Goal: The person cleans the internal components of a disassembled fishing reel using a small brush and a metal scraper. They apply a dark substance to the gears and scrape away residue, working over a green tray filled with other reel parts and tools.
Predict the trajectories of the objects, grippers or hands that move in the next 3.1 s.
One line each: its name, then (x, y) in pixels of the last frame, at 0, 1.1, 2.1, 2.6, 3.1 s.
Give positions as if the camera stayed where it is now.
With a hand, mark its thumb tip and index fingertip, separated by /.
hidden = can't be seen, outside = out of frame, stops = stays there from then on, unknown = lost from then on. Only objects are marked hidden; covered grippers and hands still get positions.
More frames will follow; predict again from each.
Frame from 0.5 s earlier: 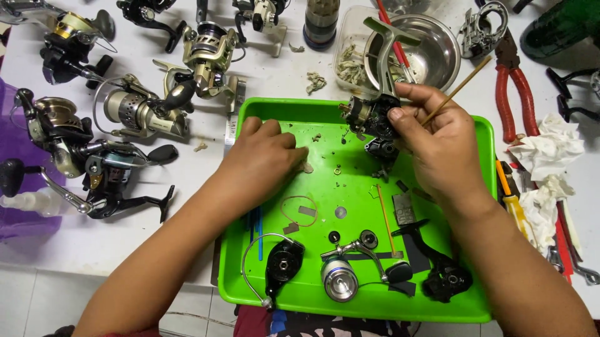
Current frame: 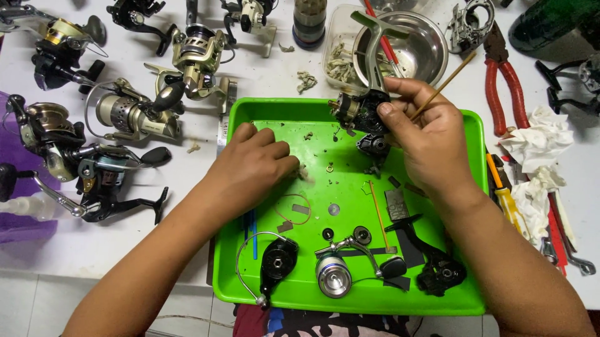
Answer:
black reel body with silver foot: (368, 108) (338, 130) (326, 136) (330, 142) (328, 143)
thin wooden stick: (443, 85) (398, 111) (441, 129) (408, 140) (399, 147)
left hand: (285, 166)/(278, 170) (334, 165)/(326, 85) (317, 166)/(311, 94) (317, 172)/(316, 100) (318, 174)/(318, 101)
right hand: (382, 108)/(383, 83) (351, 130)/(350, 106) (381, 118)/(378, 110) (346, 137)/(351, 134) (342, 137)/(348, 140)

